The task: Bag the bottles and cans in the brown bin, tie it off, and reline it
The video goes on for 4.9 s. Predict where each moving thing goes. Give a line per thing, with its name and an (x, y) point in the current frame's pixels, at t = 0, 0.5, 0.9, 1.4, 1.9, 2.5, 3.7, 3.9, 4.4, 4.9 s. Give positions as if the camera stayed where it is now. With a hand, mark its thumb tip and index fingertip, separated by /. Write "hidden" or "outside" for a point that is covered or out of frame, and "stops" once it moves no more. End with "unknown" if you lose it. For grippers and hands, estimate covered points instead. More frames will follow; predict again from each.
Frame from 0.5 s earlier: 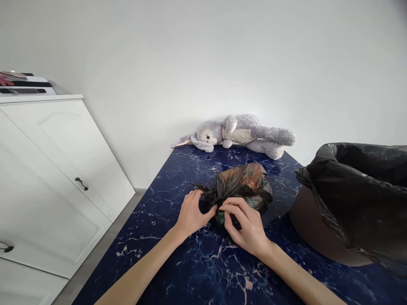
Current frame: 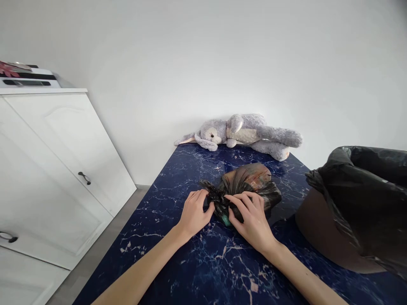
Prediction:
black plastic trash bag: (247, 191) (241, 190) (232, 191) (238, 192) (232, 196) (233, 198) stops
clear water bottle with teal cap: hidden hidden hidden hidden hidden (239, 221) (239, 221) (239, 221) (226, 213) (214, 192)
left hand: (212, 201)/(213, 197) (194, 190)/(195, 184) (184, 180)/(188, 186) (200, 195)/(206, 189) (221, 211)/(222, 216) (212, 201)/(214, 208) (226, 217)/(224, 209) (231, 234)/(229, 215) (221, 216)/(219, 207) (201, 181)/(198, 191)
right hand: (233, 209)/(225, 197) (234, 206)/(235, 205) (253, 195)/(253, 193) (243, 209)/(244, 200) (252, 199)/(254, 187) (258, 194)/(257, 181) (252, 206)/(248, 195) (252, 206)/(247, 196) (250, 204)/(248, 195) (248, 204)/(247, 195)

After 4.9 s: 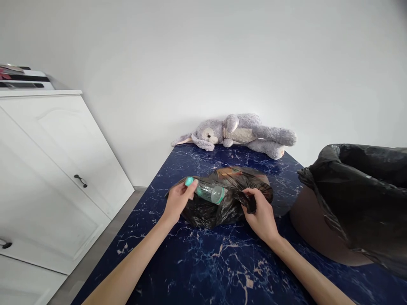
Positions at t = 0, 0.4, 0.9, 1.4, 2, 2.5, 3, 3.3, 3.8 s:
black plastic trash bag: (230, 198) (226, 200) (219, 201) (219, 202) (219, 202) (217, 202) (220, 199) (222, 198) (224, 198)
clear water bottle with teal cap: (209, 191) (172, 203) (140, 182) (151, 178) (155, 173) stops
left hand: (196, 181)/(194, 191) (155, 165)/(165, 168) (100, 171)/(112, 170) (160, 169)/(150, 163) (165, 173)/(148, 165) (164, 178)/(152, 171) (206, 200)/(209, 198) (203, 199)/(204, 187) (208, 200)/(205, 198)
right hand: (244, 202)/(242, 193) (243, 203)/(242, 195) (242, 204)/(240, 196) (241, 204)/(240, 196) (241, 204)/(239, 196) (224, 227)/(219, 208) (221, 219)/(211, 209) (221, 216)/(215, 205) (224, 214)/(218, 206)

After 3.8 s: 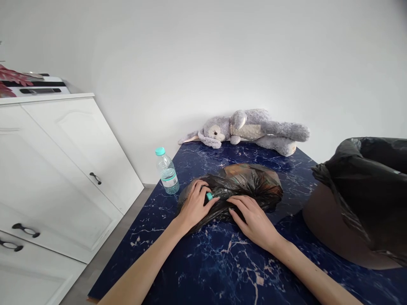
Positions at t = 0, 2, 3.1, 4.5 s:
black plastic trash bag: (231, 195) (244, 198) (240, 198) (235, 196)
clear water bottle with teal cap: (223, 199) (163, 190) (148, 201) (148, 201)
left hand: (216, 197)/(212, 194) (225, 208)/(224, 193) (215, 201)/(207, 177) (212, 202)/(220, 193)
right hand: (232, 210)/(226, 202) (150, 206)/(162, 184) (201, 204)/(195, 205) (224, 183)/(228, 176)

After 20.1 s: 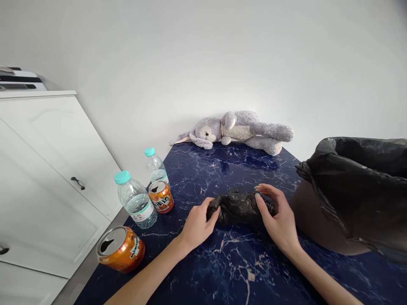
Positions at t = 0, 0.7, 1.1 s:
left hand: (219, 207)/(219, 206) (209, 205)/(207, 190) (209, 203)/(207, 191)
right hand: (259, 196)/(259, 187) (224, 234)/(216, 211) (230, 222)/(222, 206)

